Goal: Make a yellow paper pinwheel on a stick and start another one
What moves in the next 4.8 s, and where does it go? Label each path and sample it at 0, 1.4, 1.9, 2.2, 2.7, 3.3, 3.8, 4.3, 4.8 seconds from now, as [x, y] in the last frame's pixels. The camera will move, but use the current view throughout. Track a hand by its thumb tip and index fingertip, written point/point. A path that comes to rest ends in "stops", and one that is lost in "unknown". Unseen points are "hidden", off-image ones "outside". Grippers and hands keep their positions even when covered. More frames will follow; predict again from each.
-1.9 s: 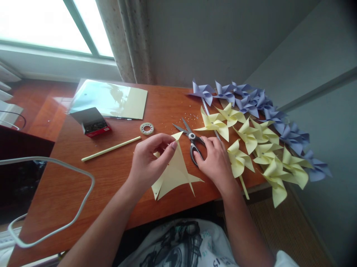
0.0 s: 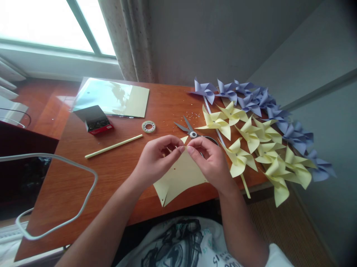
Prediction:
yellow paper square with diagonal cuts: [175, 169] [172, 171] [173, 166] [179, 146] [184, 145] [186, 148] stops
left hand: [188, 150]/[183, 152] [188, 148]/[183, 149] [178, 137]/[175, 140] [142, 124]/[140, 124] [115, 126]/[104, 123] [115, 126]/[100, 122] [114, 124]/[106, 119] [118, 124]/[112, 119] [112, 118]/[103, 118]
right hand: [188, 149]/[187, 151] [186, 147]/[184, 150] [186, 150]/[185, 156] [198, 135]/[195, 139] [204, 135]/[202, 140] [204, 136]/[201, 142] stops

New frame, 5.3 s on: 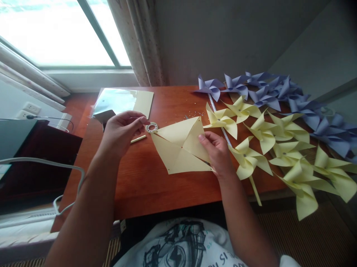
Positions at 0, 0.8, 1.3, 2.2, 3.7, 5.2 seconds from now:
yellow paper square with diagonal cuts: [181, 147] [172, 139] [175, 140] [180, 135] [167, 126] [171, 125]
small metal pin: [150, 123] [175, 139] [176, 138] hidden [168, 127] [176, 130]
left hand: [149, 119]/[144, 119] [168, 133]/[170, 130] [172, 138]/[172, 133] unknown
right hand: [198, 135]/[197, 139] [191, 123]/[192, 128] [192, 125]/[193, 129] [196, 123]/[198, 130] [166, 150]/[161, 146] [178, 136]/[178, 138]

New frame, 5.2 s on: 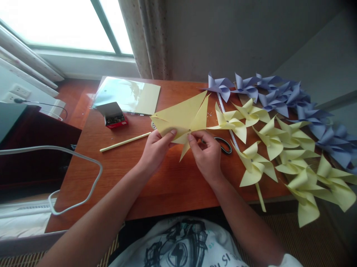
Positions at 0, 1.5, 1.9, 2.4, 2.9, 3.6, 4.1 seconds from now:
yellow paper square with diagonal cuts: [184, 124] [185, 122] [184, 123] [186, 129] [185, 129] [166, 117] [157, 112]
left hand: [180, 130]/[182, 126] [177, 127]/[181, 125] [175, 127]/[180, 125] [173, 126]/[176, 128] [173, 126]/[176, 128] [156, 117]/[159, 108] [145, 113]/[147, 105]
right hand: [190, 136]/[189, 138] [191, 136]/[190, 138] [191, 136]/[190, 138] [220, 122]/[213, 119] [209, 129]/[198, 128] [219, 121]/[203, 125] [189, 143]/[189, 143]

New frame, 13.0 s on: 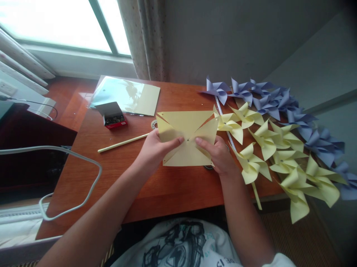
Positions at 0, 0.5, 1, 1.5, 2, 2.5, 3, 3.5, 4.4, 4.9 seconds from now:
yellow paper square with diagonal cuts: [187, 139] [191, 139] [190, 138] [189, 138] [184, 135] [178, 130] [176, 127] [179, 129] [183, 133] [182, 134]
small metal pin: [188, 139] [193, 140] [190, 138] [190, 138] [185, 136] [179, 132] [176, 130] [181, 132] hidden hidden
left hand: [188, 140]/[184, 131] [186, 138]/[188, 130] [187, 137]/[187, 133] [187, 140]/[186, 131] [184, 136]/[182, 130] [178, 131]/[177, 127] [176, 130]/[175, 125] [179, 133]/[177, 127] [185, 138]/[185, 132] [184, 137]/[183, 134]
right hand: [196, 139]/[192, 136] [197, 138]/[193, 136] [197, 137]/[193, 134] [196, 138]/[192, 137] [205, 133]/[210, 122] [165, 159]/[163, 155] [168, 156]/[165, 156] [185, 140]/[185, 134] [192, 137]/[188, 139] [191, 137]/[188, 140]

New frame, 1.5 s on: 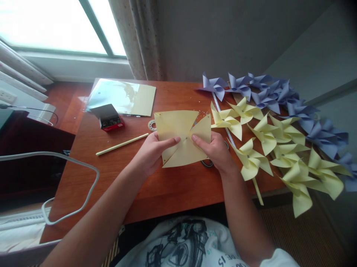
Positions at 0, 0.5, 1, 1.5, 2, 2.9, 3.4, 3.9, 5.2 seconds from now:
yellow paper square with diagonal cuts: [186, 137] [180, 135] [175, 129] [172, 127] [175, 129] [180, 132] [179, 133] [178, 131] [172, 126]
small metal pin: [187, 137] [181, 135] [176, 131] [172, 129] [177, 131] hidden hidden [180, 133] [173, 128]
left hand: [183, 139]/[183, 130] [180, 135]/[178, 129] [174, 131]/[173, 127] [172, 130]/[171, 124] [175, 133]/[173, 126] [181, 137]/[182, 131] [180, 136]/[180, 133] [177, 134]/[177, 131] [170, 131]/[169, 126]
right hand: [192, 137]/[189, 136] [201, 131]/[206, 120] [163, 159]/[160, 155] [165, 156]/[163, 157] [182, 139]/[181, 133] [188, 136]/[185, 138] [188, 136]/[185, 139] [173, 158]/[164, 159] [168, 158]/[162, 155]

